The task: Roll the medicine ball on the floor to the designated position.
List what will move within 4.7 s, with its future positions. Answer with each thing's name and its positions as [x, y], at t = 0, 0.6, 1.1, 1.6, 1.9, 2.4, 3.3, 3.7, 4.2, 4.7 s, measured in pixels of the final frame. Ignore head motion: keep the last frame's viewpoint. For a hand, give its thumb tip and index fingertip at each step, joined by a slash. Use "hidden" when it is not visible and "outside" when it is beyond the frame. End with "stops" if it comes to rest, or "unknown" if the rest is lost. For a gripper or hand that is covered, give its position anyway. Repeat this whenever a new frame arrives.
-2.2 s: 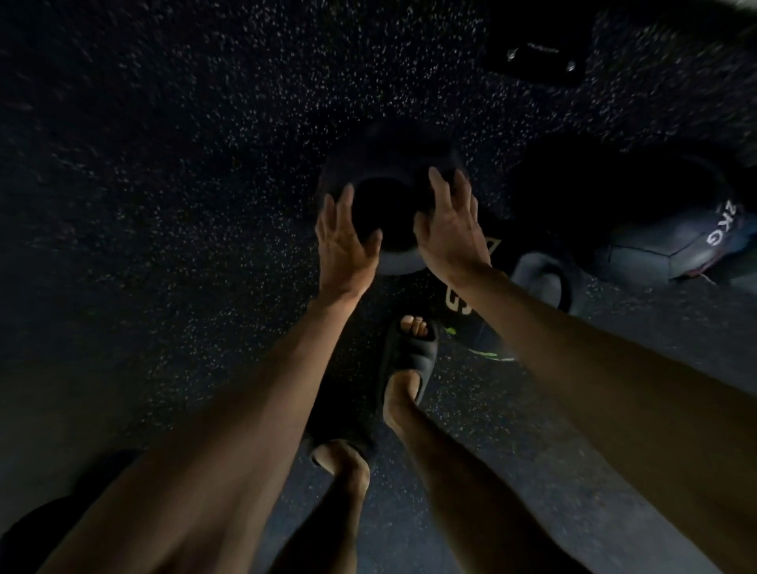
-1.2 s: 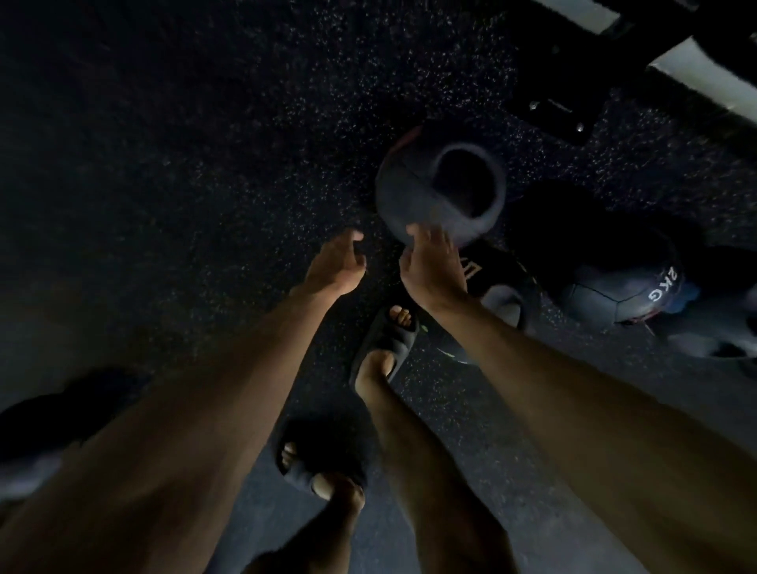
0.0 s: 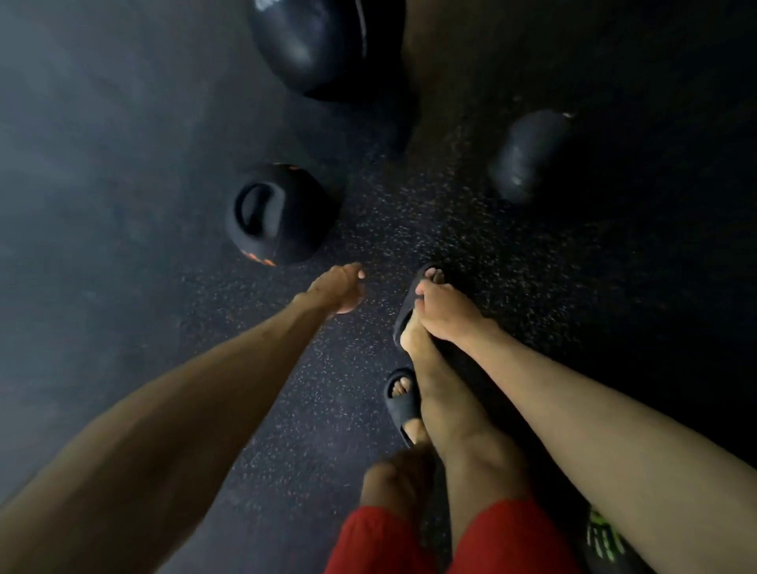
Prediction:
10KG handled medicine ball with orange markings: [276, 213] [276, 213] [280, 211] [342, 228] [389, 240] [465, 249] [593, 298] [638, 319] [689, 324] [737, 377]
left hand: [357, 286]/[360, 275] [230, 224]/[223, 215] [226, 210]/[230, 198] [325, 252]/[338, 250] [324, 220]/[322, 218] [480, 248]/[476, 228] [639, 302]/[654, 289] [685, 316]/[704, 301] outside outside
right hand: [420, 299]/[422, 298] [276, 217]/[278, 195] [246, 182]/[257, 159] [340, 221]/[365, 206] [424, 249]/[426, 254] [461, 287]/[489, 297] [605, 316]/[630, 341] [706, 352]/[720, 379] outside/[756, 393] outside

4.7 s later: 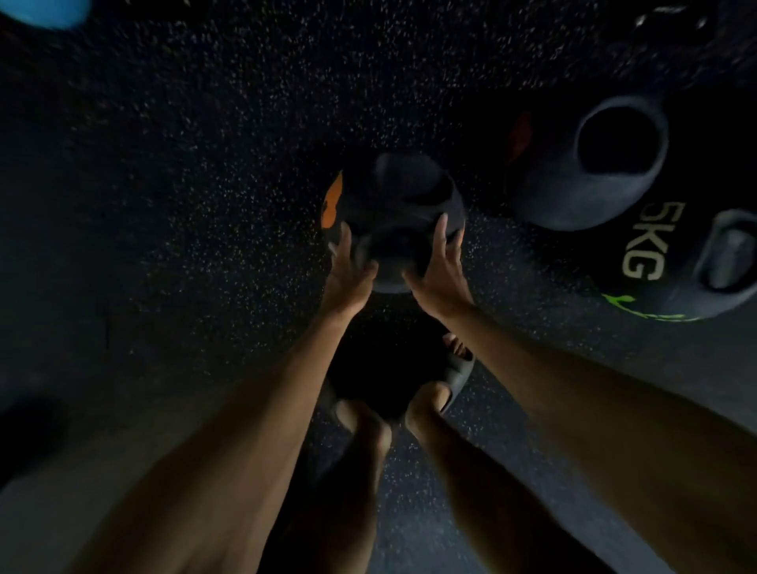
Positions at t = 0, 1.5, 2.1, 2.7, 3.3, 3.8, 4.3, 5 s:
10KG handled medicine ball with orange markings: [393, 220] [405, 181] stops
small black 3KG slam ball: [267, 547] [267, 547] [267, 547] [267, 547] [262, 517] [248, 478] [254, 437] [250, 360]
left hand: [382, 250]/[348, 221] [352, 242]/[339, 221] [300, 543]/[302, 524] outside outside [227, 541]/[223, 525] [218, 496]/[225, 500] [197, 414]/[193, 392]
right hand: [405, 263]/[446, 211] [418, 235]/[416, 198] [304, 523]/[304, 498] outside [255, 536]/[255, 499] [249, 507]/[221, 488] [247, 430]/[227, 411] [243, 384]/[244, 334]

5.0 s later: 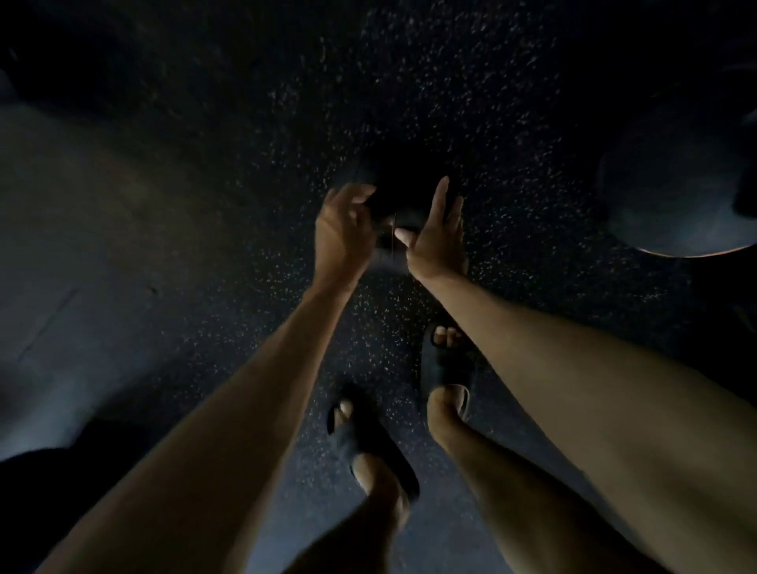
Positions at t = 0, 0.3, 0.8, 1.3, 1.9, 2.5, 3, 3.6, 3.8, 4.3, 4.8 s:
small black 3KG slam ball: [396, 211] [411, 185] [475, 133] [535, 89] [587, 35] [613, 30] [613, 30] hidden hidden hidden hidden
left hand: [361, 215]/[371, 190] [411, 217]/[371, 161] [481, 110]/[510, 86] [516, 99]/[546, 41] outside outside [260, 397]/[282, 340] outside outside outside outside
right hand: [401, 228]/[448, 180] [462, 161]/[488, 163] [425, 177]/[487, 145] [577, 30]/[639, 24] [596, 29]/outside outside [339, 363]/[337, 334] unknown

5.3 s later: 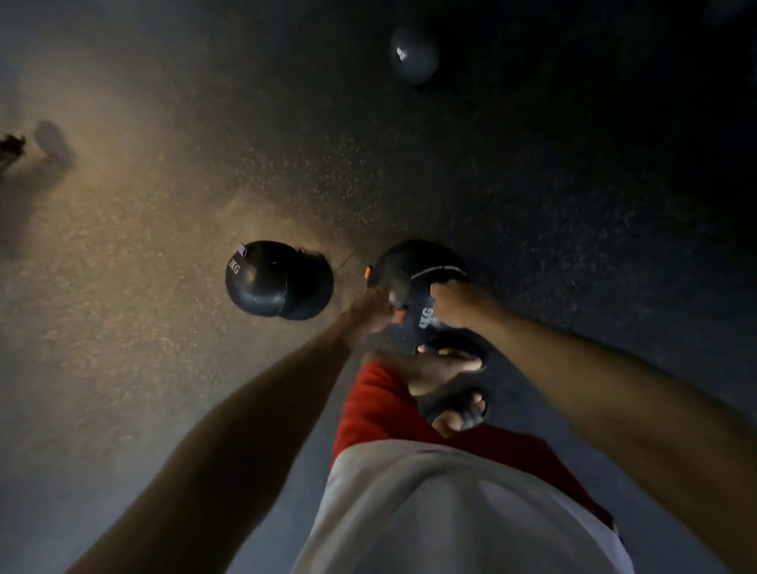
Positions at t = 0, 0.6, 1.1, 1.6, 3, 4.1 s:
large black 4KG wall ball with orange tabs: [419, 290] [419, 290] [422, 282] [441, 259] [487, 177] [514, 108]
left hand: [390, 303]/[390, 297] [398, 306]/[399, 307] [385, 305]/[396, 285] [408, 281]/[416, 256] [474, 187]/[480, 157] [503, 121]/[505, 91]
right hand: [439, 305]/[440, 293] [425, 341]/[430, 331] [395, 315]/[421, 304] [449, 247]/[476, 247] [499, 166]/[524, 154] [530, 89]/[557, 84]

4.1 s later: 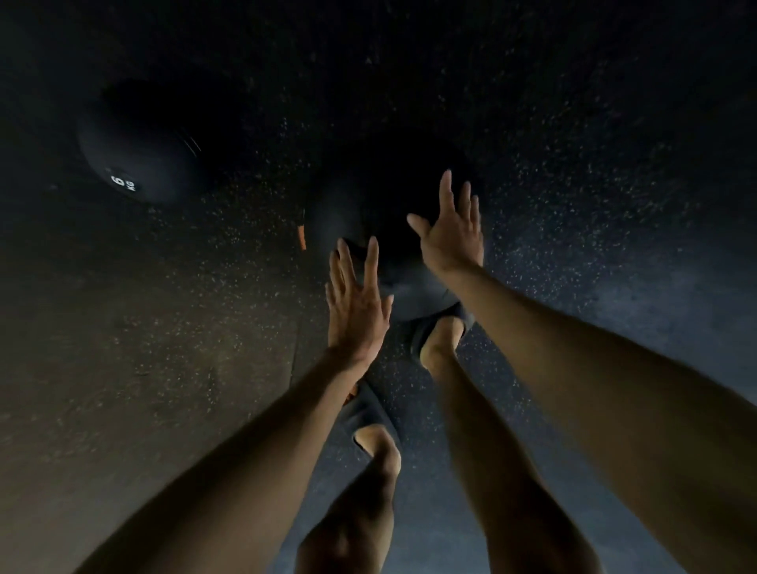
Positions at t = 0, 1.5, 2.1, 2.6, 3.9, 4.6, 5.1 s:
large black 4KG wall ball with orange tabs: [394, 225] outside outside outside outside outside hidden
left hand: [398, 291]/[370, 236] outside outside outside outside unknown
right hand: [410, 206]/[451, 167] outside outside outside outside unknown

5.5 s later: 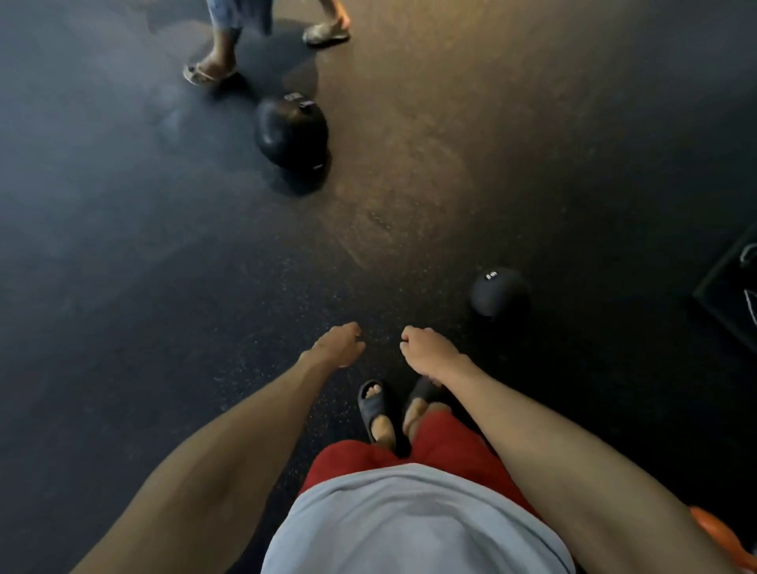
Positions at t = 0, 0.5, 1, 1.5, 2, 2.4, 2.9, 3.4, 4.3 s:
black 2KG wall ball with purple tabs: [292, 131] [292, 131] [292, 131] [292, 131] [292, 131] [292, 131] [292, 131] [297, 143] [326, 191]
left hand: [362, 343]/[356, 334] [278, 246]/[275, 245] [212, 164]/[214, 167] [170, 60]/[175, 67] outside outside [263, 24]/[272, 32] [275, 78]/[290, 88] [323, 167]/[332, 180]
right hand: [403, 339]/[406, 340] [317, 225]/[323, 229] [237, 137]/[245, 144] [202, 63]/[213, 76] outside/[243, 12] outside unknown

